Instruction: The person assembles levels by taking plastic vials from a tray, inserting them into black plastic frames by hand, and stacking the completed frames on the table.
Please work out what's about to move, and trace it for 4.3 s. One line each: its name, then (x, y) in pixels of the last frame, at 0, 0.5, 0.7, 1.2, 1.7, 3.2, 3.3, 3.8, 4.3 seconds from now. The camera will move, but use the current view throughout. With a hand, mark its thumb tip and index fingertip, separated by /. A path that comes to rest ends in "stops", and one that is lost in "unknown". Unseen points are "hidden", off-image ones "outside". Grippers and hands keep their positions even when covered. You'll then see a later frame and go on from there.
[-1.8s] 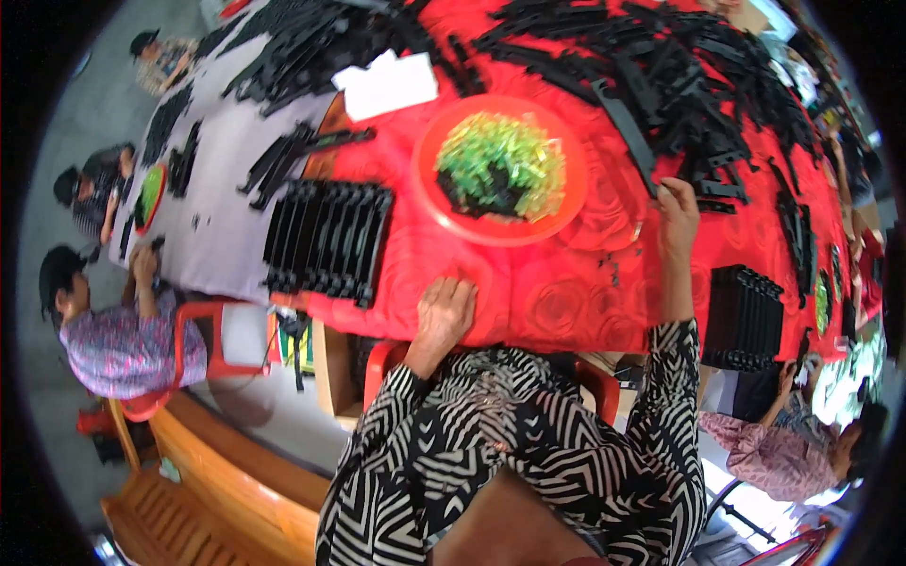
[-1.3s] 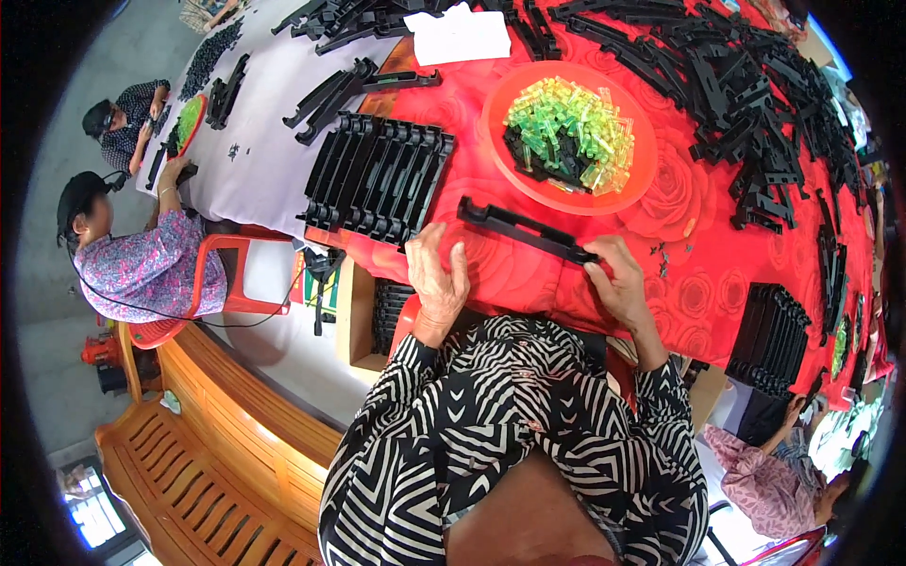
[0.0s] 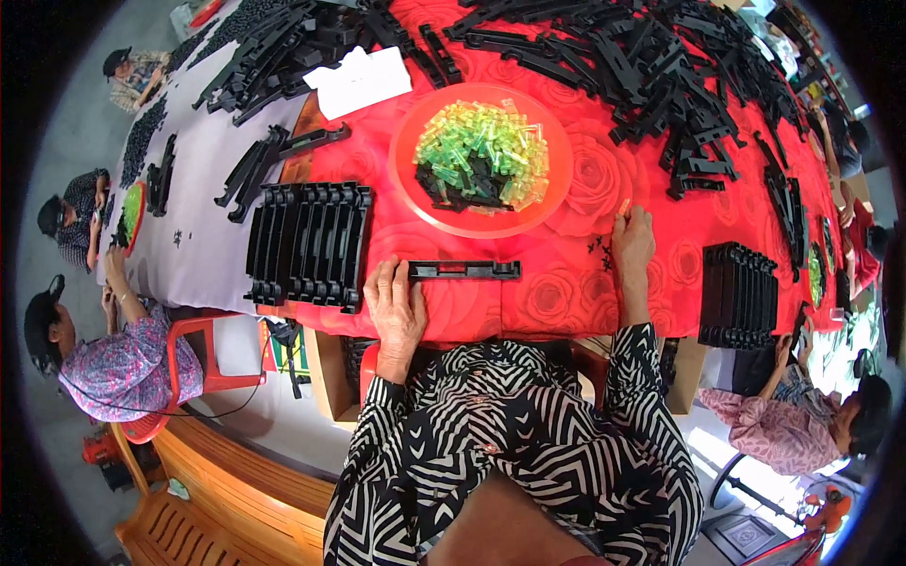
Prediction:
small yellow-green vial: hidden hidden hidden (525, 150) (484, 247) hidden hidden (460, 273) (463, 277)
left hand: (412, 286)/(404, 260) (415, 286)/(404, 260) (415, 286)/(403, 262) (418, 284)/(407, 259) (420, 289)/(410, 265) (447, 281)/(447, 273) (447, 279)/(446, 271) stops
right hand: (615, 215)/(627, 215) (615, 205)/(631, 211) (612, 187)/(623, 190) (523, 155)/(529, 151) (500, 255)/(494, 244) (459, 279)/(462, 277) (460, 278)/(462, 276) (481, 283)/(479, 277) (485, 282)/(482, 275)

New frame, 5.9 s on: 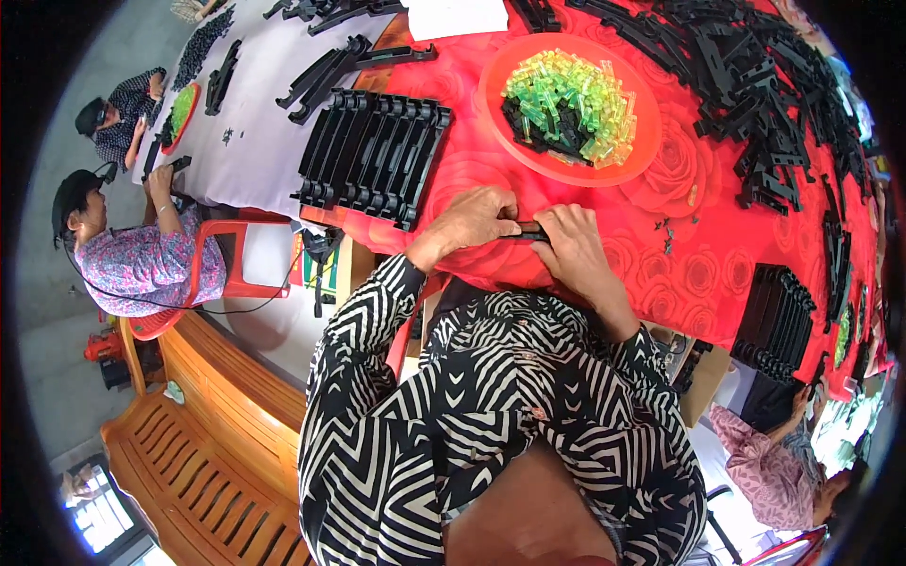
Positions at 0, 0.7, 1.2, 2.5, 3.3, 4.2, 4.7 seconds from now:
black plastic level frame: (527, 231) (532, 241) (531, 236) (535, 231) (525, 223) (541, 225) (544, 226)
left hand: (516, 233)/(507, 219) (520, 246)/(515, 230) (527, 244)/(523, 228) (522, 233)/(513, 223) (504, 235)/(505, 212) stops
right hand: (536, 246)/(539, 218) (550, 241)/(542, 211) (540, 245)/(535, 226) (542, 231)/(551, 204) (541, 225)/(553, 214) (531, 246)/(521, 208) (524, 249)/(521, 211)

